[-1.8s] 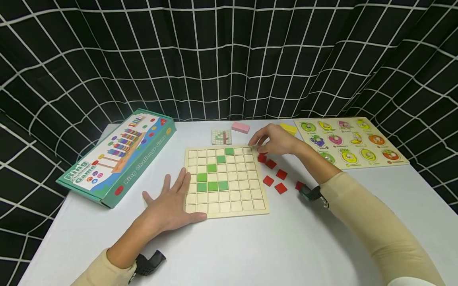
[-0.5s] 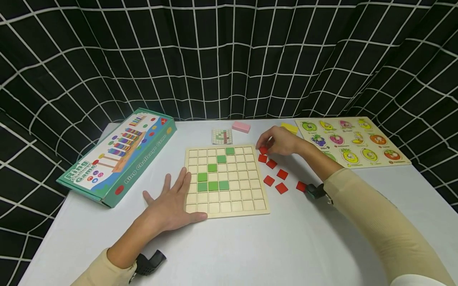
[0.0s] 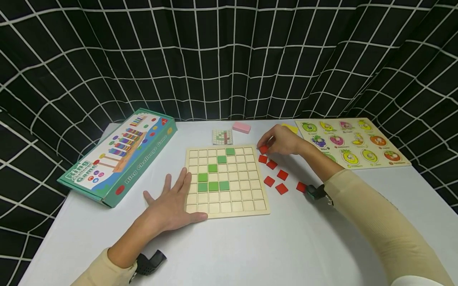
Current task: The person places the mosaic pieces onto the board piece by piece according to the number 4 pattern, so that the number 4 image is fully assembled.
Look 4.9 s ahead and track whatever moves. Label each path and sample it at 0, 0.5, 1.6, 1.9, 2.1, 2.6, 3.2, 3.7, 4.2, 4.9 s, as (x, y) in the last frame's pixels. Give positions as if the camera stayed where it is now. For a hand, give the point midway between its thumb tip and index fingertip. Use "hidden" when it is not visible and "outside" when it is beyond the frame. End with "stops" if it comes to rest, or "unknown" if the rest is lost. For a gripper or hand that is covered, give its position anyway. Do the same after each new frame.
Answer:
red square mosaic tile: (263, 149) (261, 149) (241, 154) (235, 156) (233, 157) stops
right hand: (266, 150) (264, 149) (245, 155) (240, 156) (238, 158) (236, 159) (236, 159) (235, 158) (246, 153) (265, 153)

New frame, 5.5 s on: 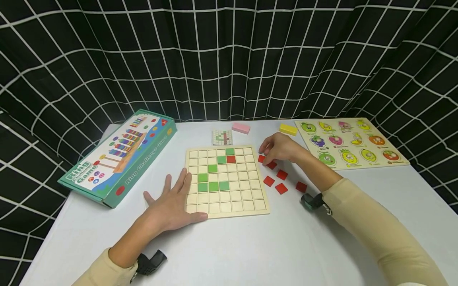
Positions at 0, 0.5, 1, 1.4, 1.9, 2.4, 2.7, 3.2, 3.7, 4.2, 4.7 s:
red square mosaic tile: (262, 159) (261, 157) (262, 157) (263, 154) (260, 153) (253, 155) (246, 156) (237, 158) (232, 159) (231, 162) (232, 165)
right hand: (266, 158) (266, 158) (266, 158) (267, 154) (265, 153) (257, 155) (250, 156) (242, 159) (237, 161) (236, 164) (238, 165)

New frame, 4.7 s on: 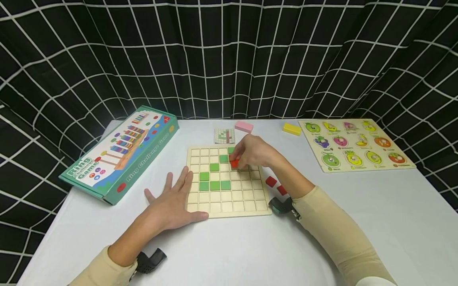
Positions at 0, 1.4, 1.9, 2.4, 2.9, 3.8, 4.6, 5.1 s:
right hand: (240, 165) (240, 166) (241, 158) (258, 153) (274, 159) (277, 167) (274, 166) (273, 164)

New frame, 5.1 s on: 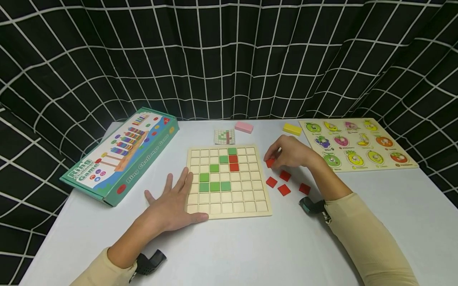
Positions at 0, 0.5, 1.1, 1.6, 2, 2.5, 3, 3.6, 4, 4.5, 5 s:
red square mosaic tile: (270, 162) (268, 160) (265, 159) (260, 159) (255, 160) (246, 165) (240, 170) (236, 174) stops
right hand: (273, 164) (272, 161) (269, 159) (263, 158) (258, 160) (251, 165) (244, 172) (240, 176) stops

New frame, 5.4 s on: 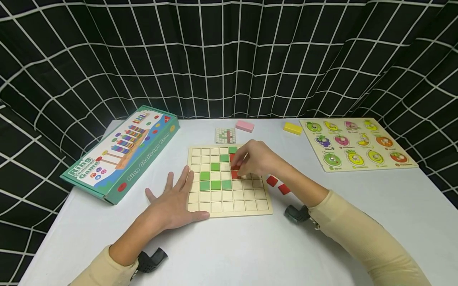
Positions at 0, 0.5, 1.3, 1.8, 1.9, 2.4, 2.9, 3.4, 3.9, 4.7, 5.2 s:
red square mosaic tile: (286, 175) (286, 175) (286, 175) (286, 175) (286, 175) (286, 175) (284, 174) (283, 172) (279, 169) (265, 168) (249, 173)
right hand: (241, 172) (249, 166) (282, 169) (289, 175) (289, 175) (289, 177) (287, 176) (286, 174) (282, 169) (268, 170) (254, 175)

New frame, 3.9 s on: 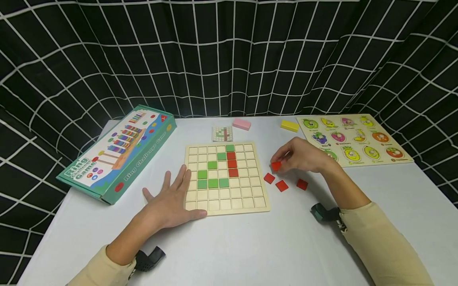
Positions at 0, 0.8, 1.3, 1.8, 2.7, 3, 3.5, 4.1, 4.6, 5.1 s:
red square mosaic tile: (276, 166) (262, 166) (246, 171) (238, 178) (233, 181) stops
right hand: (279, 166) (265, 167) (250, 173) (242, 179) (239, 183) (239, 184) (240, 184) (243, 179) (256, 171) (270, 172)

